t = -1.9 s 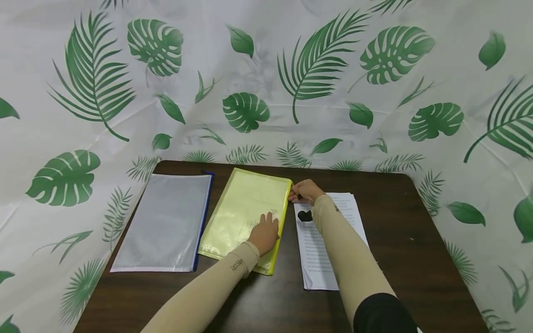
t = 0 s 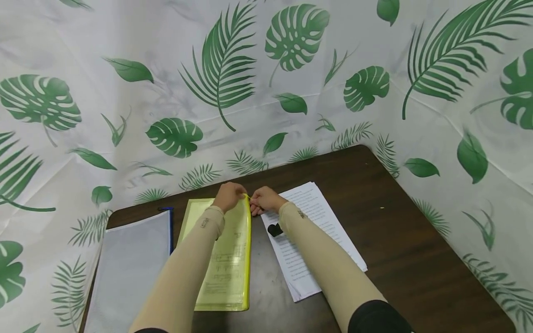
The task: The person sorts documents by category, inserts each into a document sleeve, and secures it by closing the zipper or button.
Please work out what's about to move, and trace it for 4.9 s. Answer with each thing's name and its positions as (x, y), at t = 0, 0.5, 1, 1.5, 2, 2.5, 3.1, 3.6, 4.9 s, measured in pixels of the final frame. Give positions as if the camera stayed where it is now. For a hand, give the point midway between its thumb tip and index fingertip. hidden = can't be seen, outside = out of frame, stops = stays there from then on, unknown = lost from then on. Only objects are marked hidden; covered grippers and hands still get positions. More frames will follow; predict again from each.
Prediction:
yellow zippered document sleeve: (214, 249) (213, 252) (212, 253) (212, 255) (212, 257) stops
right hand: (252, 204) (254, 215) (253, 220) (254, 221) (253, 227) (255, 230) (256, 232) (256, 238) (257, 241)

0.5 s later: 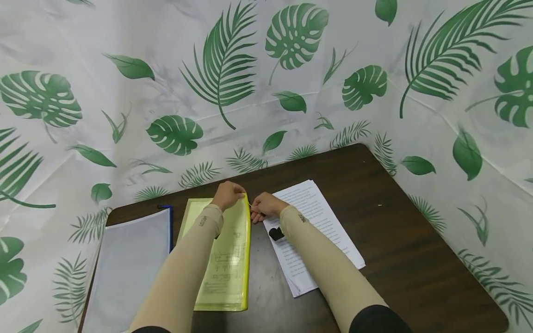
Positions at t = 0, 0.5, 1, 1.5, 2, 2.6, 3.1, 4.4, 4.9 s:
right hand: (253, 212) (253, 217) (254, 219) (253, 224) (254, 228) (256, 229) (256, 235) (257, 238) (257, 240)

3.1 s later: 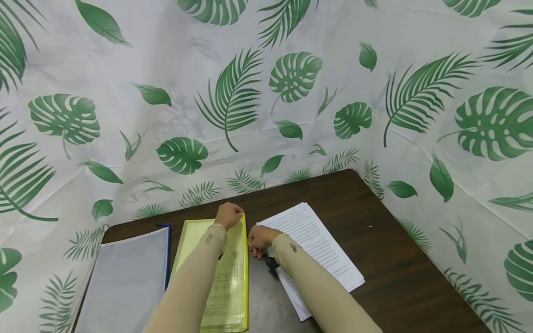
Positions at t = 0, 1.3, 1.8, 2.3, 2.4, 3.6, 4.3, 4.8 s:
right hand: (254, 250) (255, 254) (256, 256) (256, 260) (256, 260) (257, 269) (257, 273) (257, 280)

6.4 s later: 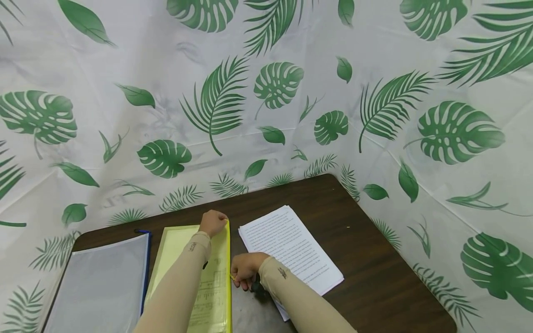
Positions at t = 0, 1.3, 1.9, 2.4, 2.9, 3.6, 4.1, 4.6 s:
right hand: (241, 284) (242, 292) (243, 298) (244, 303) stops

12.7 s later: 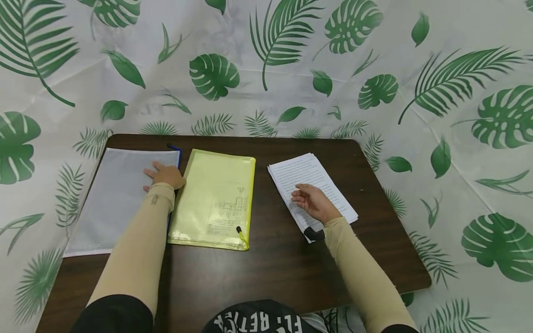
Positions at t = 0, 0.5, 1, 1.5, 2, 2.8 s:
right hand: (300, 187) (338, 190) (338, 191) (337, 191) (337, 191) (339, 195)

